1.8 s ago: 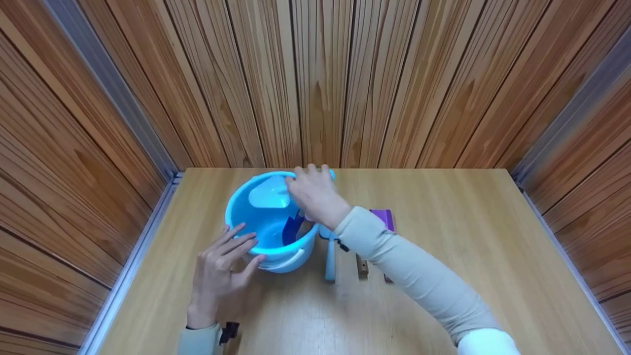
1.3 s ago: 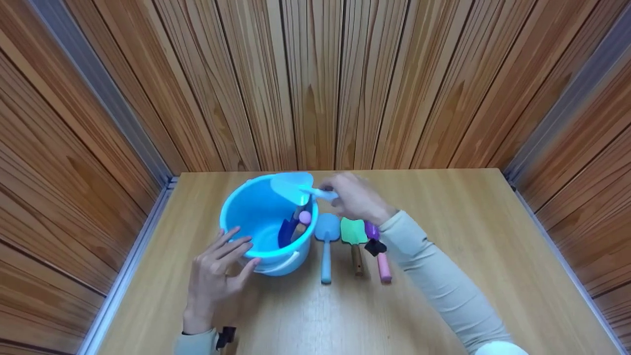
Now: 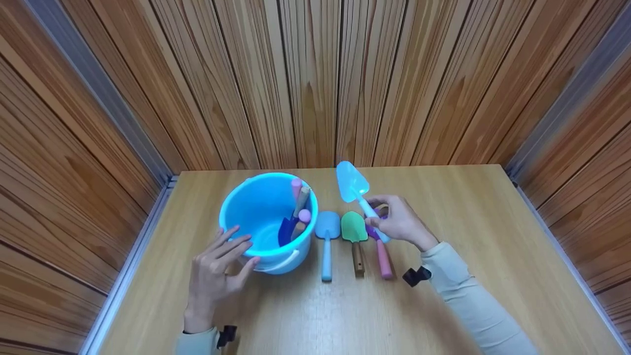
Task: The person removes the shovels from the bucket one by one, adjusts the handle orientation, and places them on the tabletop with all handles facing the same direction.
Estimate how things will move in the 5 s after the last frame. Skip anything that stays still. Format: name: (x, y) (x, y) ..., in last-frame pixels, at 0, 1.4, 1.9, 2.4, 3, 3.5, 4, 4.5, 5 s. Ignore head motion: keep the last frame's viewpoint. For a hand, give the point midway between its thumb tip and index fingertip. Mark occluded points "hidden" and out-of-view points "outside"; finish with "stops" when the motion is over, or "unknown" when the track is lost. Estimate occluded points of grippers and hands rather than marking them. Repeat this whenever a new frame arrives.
light blue plastic shovel: (360, 197) (393, 219) (400, 228) (402, 233) (404, 235) (403, 235) (401, 235) (402, 250) (402, 250)
right hand: (370, 213) (396, 233) (403, 239) (408, 243) (410, 245) (408, 246) (408, 246) (401, 227) (366, 198)

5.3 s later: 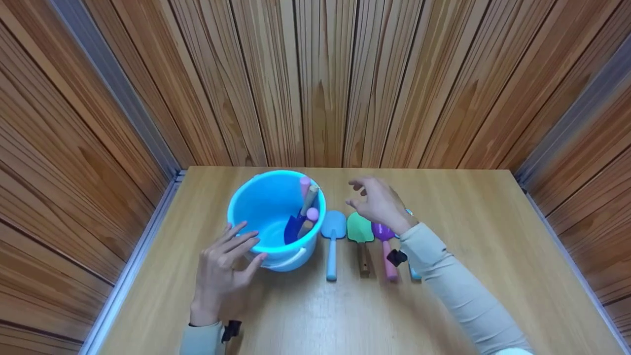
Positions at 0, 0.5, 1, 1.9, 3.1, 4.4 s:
dark blue shovel with wooden handle: (301, 216) (301, 216) (301, 216) (294, 211) (295, 194) (383, 200)
right hand: (353, 193) (305, 194) (304, 207) (301, 206) (321, 193) (394, 221)

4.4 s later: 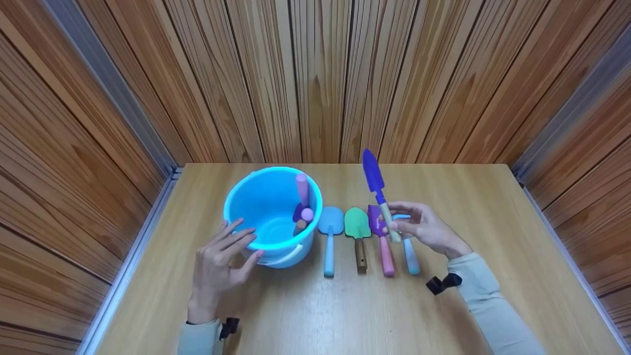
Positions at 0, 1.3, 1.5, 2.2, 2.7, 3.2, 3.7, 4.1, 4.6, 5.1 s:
dark blue shovel with wooden handle: (380, 196) (435, 229) (436, 234) (434, 240) (432, 241) (433, 241) (429, 232) stops
right hand: (391, 216) (442, 247) (442, 249) (444, 249) (442, 253) (444, 252) (441, 234) (417, 209) (361, 185) (301, 192)

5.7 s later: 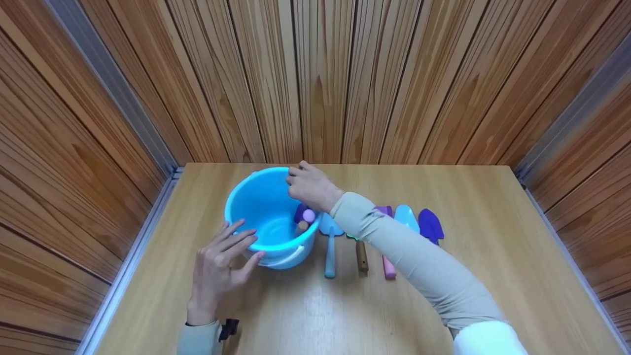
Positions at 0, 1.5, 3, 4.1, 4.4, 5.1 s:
square purple shovel with pink handle: (302, 207) (295, 191) (351, 172) (417, 192) (433, 202) (451, 221)
right hand: (302, 199) (307, 185) (370, 188) (424, 212) (437, 219) (456, 237)

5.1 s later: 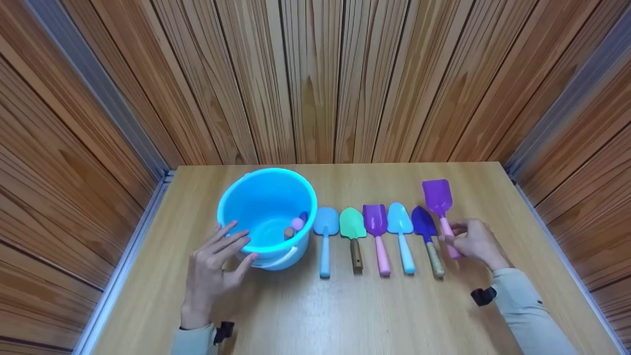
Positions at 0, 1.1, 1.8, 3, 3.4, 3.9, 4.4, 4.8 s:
square purple shovel with pink handle: (443, 218) (451, 237) (450, 238) stops
right hand: (448, 234) (461, 248) (460, 246) (357, 180) (306, 208) (295, 223) (298, 224) (300, 216)

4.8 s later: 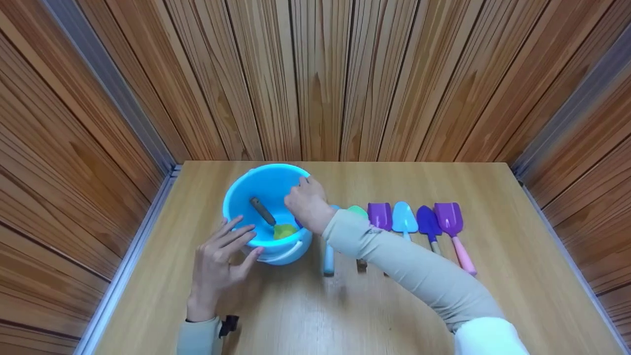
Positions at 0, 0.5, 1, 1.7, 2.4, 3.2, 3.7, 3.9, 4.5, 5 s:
pointed purple shovel with pink handle: (300, 219) (306, 193) (299, 196) (304, 185) (334, 187) (387, 197) (425, 202) (438, 206) (458, 214) (474, 225)
right hand: (305, 212) (306, 208) (308, 200) (326, 193) (359, 198) (406, 210) (439, 216) (450, 220) (470, 228) (483, 240)

